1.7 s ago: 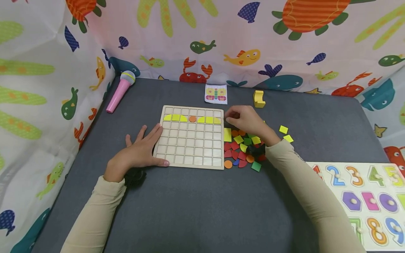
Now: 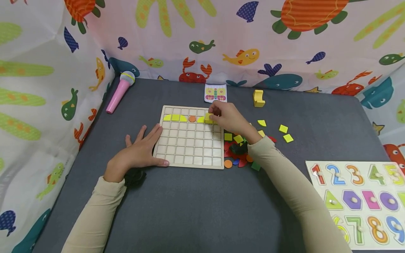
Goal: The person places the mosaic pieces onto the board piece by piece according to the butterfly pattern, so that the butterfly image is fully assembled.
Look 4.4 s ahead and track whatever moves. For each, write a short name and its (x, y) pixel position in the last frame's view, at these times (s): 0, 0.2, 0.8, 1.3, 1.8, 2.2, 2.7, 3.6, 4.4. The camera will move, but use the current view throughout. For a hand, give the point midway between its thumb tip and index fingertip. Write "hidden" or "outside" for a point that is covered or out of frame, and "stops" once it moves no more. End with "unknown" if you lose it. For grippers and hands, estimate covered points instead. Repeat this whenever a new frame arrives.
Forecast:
yellow square tile: (208, 117) (197, 118) (171, 121) (165, 124) stops
right hand: (211, 116) (200, 117) (174, 119) (168, 122) (169, 123) (170, 125) (202, 123) (235, 131) (235, 127)

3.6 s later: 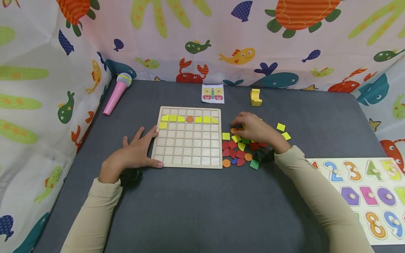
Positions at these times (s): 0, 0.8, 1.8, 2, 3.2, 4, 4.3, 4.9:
orange round tile: (234, 131) (231, 128) (182, 125) (174, 125) stops
right hand: (233, 130) (233, 126) (185, 123) (177, 123) (176, 124) (225, 116) (240, 119) (246, 126)

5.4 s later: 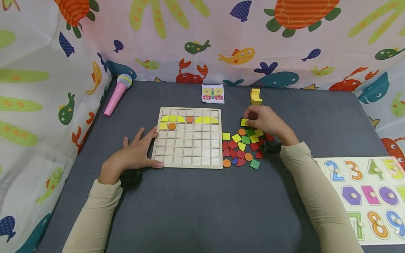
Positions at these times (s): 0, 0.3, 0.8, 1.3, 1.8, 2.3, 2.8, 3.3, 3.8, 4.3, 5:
yellow square tile: (244, 122) (231, 120) (204, 122) (184, 124) (180, 126) stops
green square tile: (250, 132) (250, 132) (250, 132) (250, 132) (250, 132) (250, 132) (250, 132) (250, 132) (250, 132) (251, 132) (237, 116)
right hand: (246, 121) (233, 119) (206, 121) (186, 122) (182, 124) (185, 126) (210, 123) (237, 126) (243, 131) (251, 132) (239, 115)

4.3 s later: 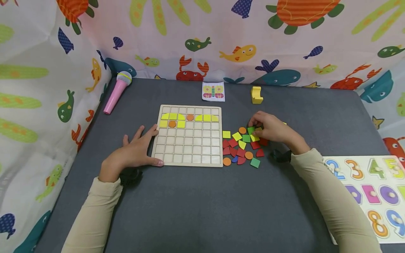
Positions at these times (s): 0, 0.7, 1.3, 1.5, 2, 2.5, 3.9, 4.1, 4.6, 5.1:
green square tile: (251, 130) (238, 114) (199, 119) (192, 122) (189, 124) stops
right hand: (252, 130) (240, 113) (202, 117) (195, 120) (190, 123) (193, 125) (256, 118) (257, 119) (258, 120) (249, 123)

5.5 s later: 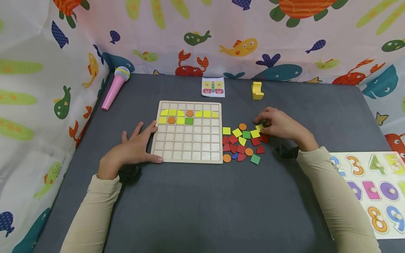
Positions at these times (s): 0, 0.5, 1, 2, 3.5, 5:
yellow square tile: (260, 128) (260, 125) (250, 113) (204, 118) (197, 121) (197, 121)
right hand: (257, 128) (258, 126) (252, 112) (207, 117) (203, 123) (242, 127)

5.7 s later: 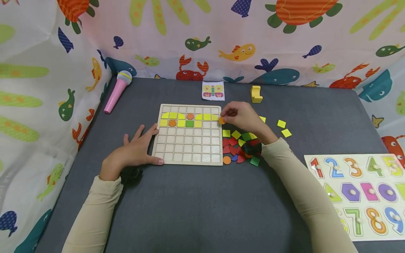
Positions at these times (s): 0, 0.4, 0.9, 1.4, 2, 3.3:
orange round tile: (222, 121) (207, 124) stops
yellow square tile: (227, 134) (227, 134) (227, 134) (227, 134) (226, 133) (215, 122)
right hand: (223, 119) (207, 122) (208, 126) (229, 121) (228, 132) (218, 120)

